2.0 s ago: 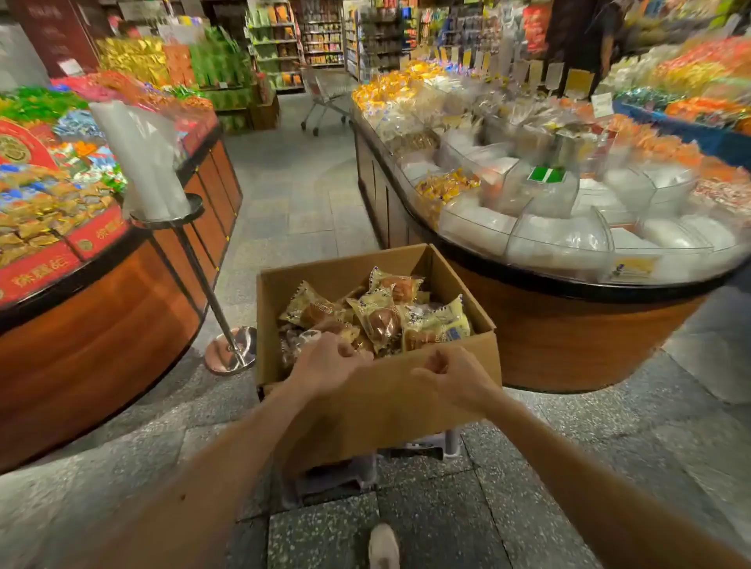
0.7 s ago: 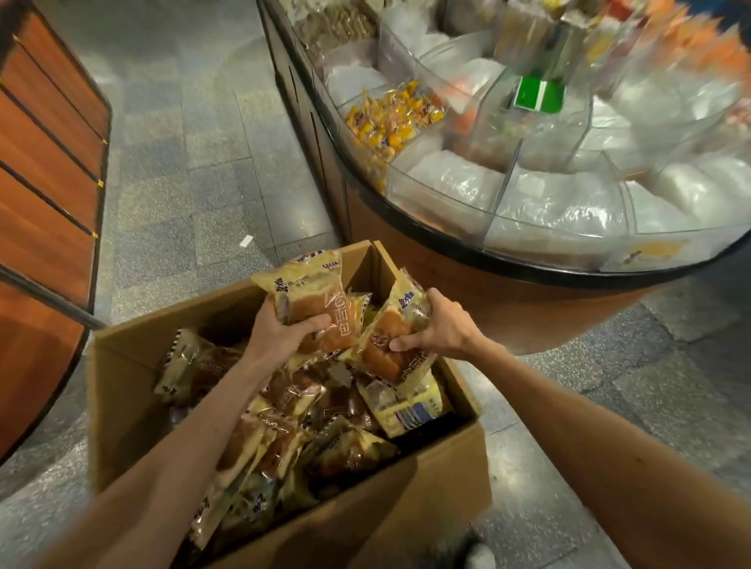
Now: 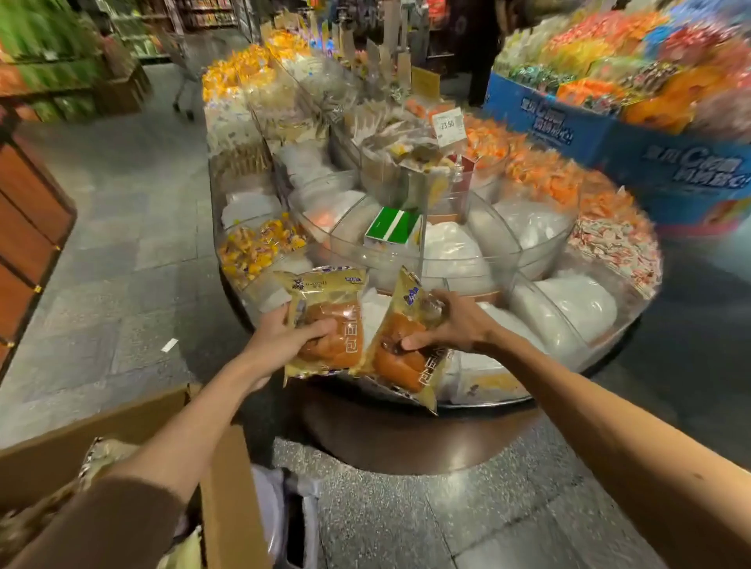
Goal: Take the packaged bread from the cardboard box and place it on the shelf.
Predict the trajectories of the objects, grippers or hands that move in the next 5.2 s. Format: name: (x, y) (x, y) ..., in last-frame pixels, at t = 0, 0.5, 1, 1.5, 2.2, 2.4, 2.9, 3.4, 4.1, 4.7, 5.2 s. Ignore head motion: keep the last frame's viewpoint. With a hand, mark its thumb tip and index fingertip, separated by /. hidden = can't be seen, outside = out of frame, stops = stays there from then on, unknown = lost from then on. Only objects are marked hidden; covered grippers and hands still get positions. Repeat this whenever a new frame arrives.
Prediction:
yellow packaged bread: (326, 323) (392, 258) (435, 217) (443, 211) (448, 202) (444, 197) stops
yellow packaged bread: (405, 343) (455, 257) (500, 207) (510, 188) (490, 197) (456, 207) (441, 228) (445, 234) stops
yellow packaged bread: hidden hidden hidden hidden hidden hidden hidden hidden outside outside (59, 421)
yellow packaged bread: (119, 481) (119, 481) (119, 481) (119, 481) (119, 481) (119, 481) (119, 481) (119, 481) (119, 481) (128, 483) (148, 363)
left hand: (337, 324)/(327, 310) (406, 246)/(386, 236) (457, 195)/(417, 199) (454, 209)/(427, 194) (467, 179)/(448, 171) (460, 207)/(448, 199) (436, 234)/(422, 227) (352, 257)/(343, 254) outside outside (44, 455)/(69, 420)
right hand: (402, 345)/(414, 303) (450, 256)/(458, 230) (500, 203)/(502, 186) (515, 185)/(514, 171) (491, 196)/(494, 177) (458, 211)/(461, 181) (453, 233)/(461, 217) (382, 259)/(376, 250) (153, 523)/(153, 509) (123, 510)/(151, 468) (144, 383)/(153, 359)

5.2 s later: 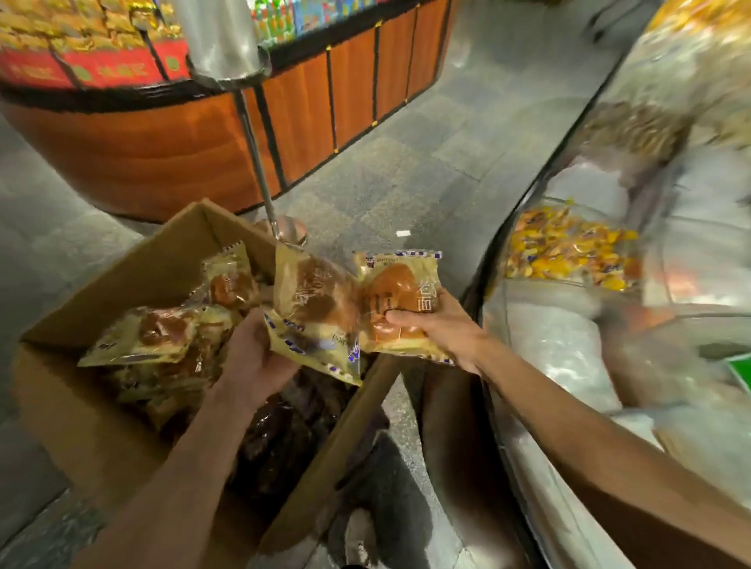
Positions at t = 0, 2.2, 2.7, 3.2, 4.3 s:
yellow packaged bread: (317, 311) outside outside outside outside
yellow packaged bread: (399, 303) outside outside outside outside
left hand: (292, 311)/(322, 298) outside outside outside outside
right hand: (384, 323)/(403, 297) outside outside outside outside

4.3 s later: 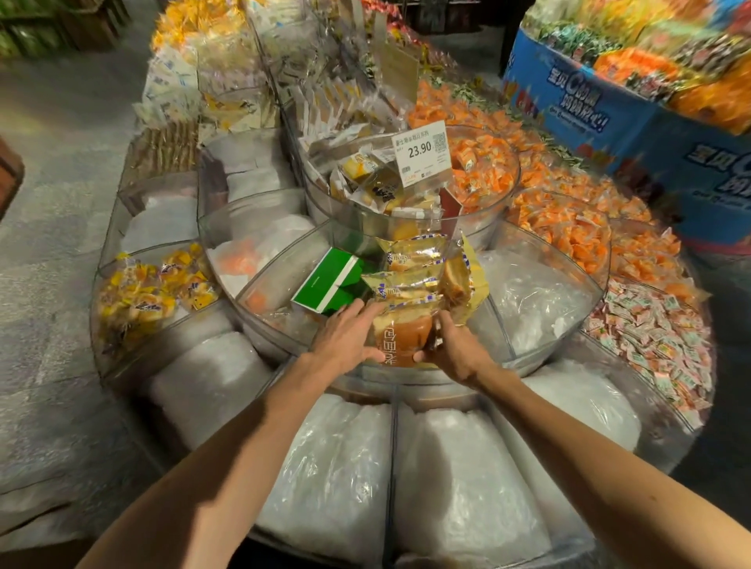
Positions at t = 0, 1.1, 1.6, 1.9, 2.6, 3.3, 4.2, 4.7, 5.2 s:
yellow packaged bread: (405, 331) hidden hidden hidden hidden hidden (417, 345) stops
yellow packaged bread: hidden outside outside outside outside (232, 443) (346, 347) (389, 336) (386, 317)
yellow packaged bread: hidden outside outside outside outside (350, 398) (470, 328) (460, 336) (457, 339)
left hand: (384, 358)/(381, 298) outside outside outside outside (267, 424)/(240, 366) (353, 340)/(327, 294) (396, 330)/(357, 284) (390, 312)/(355, 277)
right hand: (415, 361)/(431, 323) outside outside outside outside (351, 404)/(354, 362) (469, 329)/(465, 299) (457, 338)/(483, 286) (466, 350)/(467, 318)

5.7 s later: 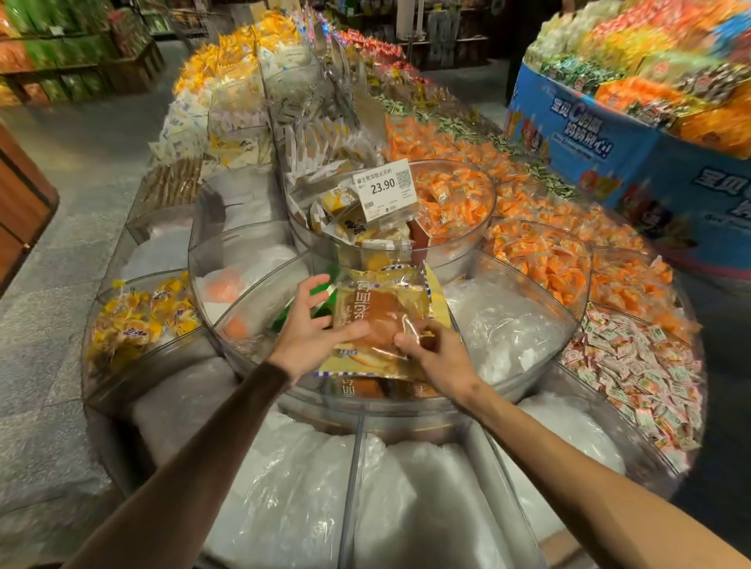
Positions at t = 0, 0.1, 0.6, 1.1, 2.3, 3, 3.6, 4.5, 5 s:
yellow packaged bread: (375, 328) (376, 326) (383, 290) (374, 291) stops
yellow packaged bread: hidden hidden hidden hidden outside outside outside (260, 439) (297, 357)
yellow packaged bread: hidden hidden hidden hidden outside outside outside (368, 428) (411, 347)
left hand: (369, 332)/(335, 279) (373, 345)/(353, 291) (371, 316)/(372, 265) (236, 315)/(226, 322) outside outside outside (283, 414)/(295, 380) (317, 338)/(305, 327)
right hand: (394, 339)/(403, 332) (398, 326)/(405, 321) (396, 310)/(403, 267) (291, 348)/(307, 339) outside outside outside (367, 419)/(386, 398) (404, 342)/(434, 331)

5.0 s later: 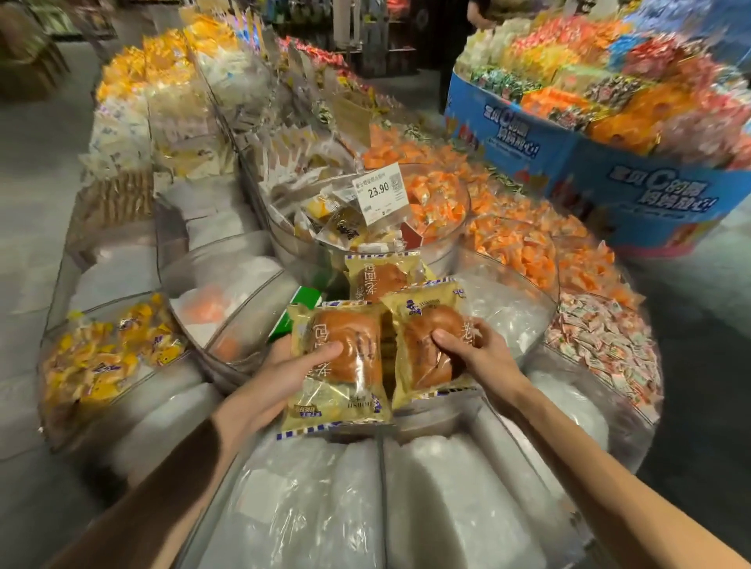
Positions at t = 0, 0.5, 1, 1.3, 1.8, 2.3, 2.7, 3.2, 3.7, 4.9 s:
yellow packaged bread: (339, 364) (322, 336) (301, 327) (357, 312) (328, 311) (316, 393) (283, 369) (334, 277) (329, 285) hidden
yellow packaged bread: (429, 343) (422, 279) (429, 287) (437, 288) (436, 290) (442, 287) stops
left hand: (346, 344)/(332, 334) (342, 307)/(327, 301) (313, 280)/(299, 289) (368, 277)/(354, 288) (335, 280)/(316, 275) (315, 369)/(290, 343) (243, 367)/(241, 334) (298, 280)/(290, 256) (288, 285)/(272, 273) unknown
right hand: (431, 338)/(447, 325) (414, 271)/(440, 269) (419, 278)/(451, 274) (425, 276)/(457, 277) (451, 259)/(470, 268) (326, 390)/(355, 345) (257, 365)/(291, 326) (302, 288)/(321, 265) (280, 303)/(310, 277) outside

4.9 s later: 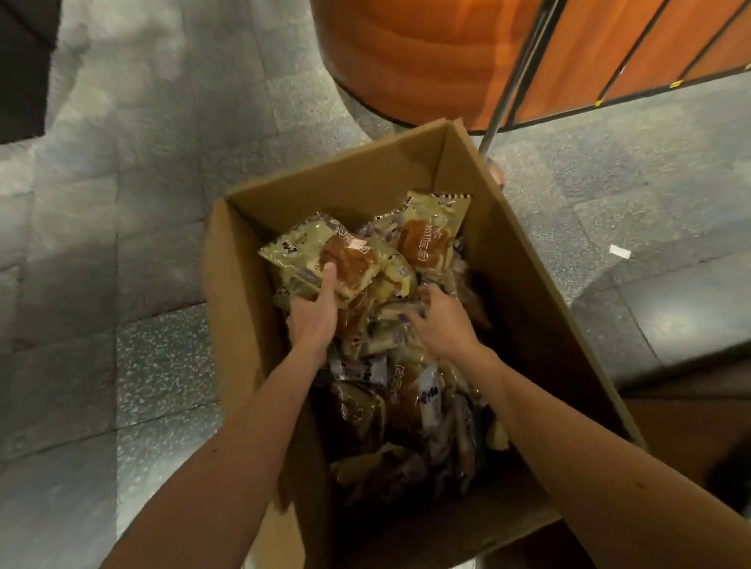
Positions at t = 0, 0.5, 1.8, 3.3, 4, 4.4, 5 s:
yellow packaged bread: (325, 256) (308, 239) hidden hidden hidden hidden hidden
left hand: (331, 264)/(305, 295) (324, 251)/(290, 236) unknown
right hand: (406, 306)/(418, 294) (377, 289)/(397, 248) unknown

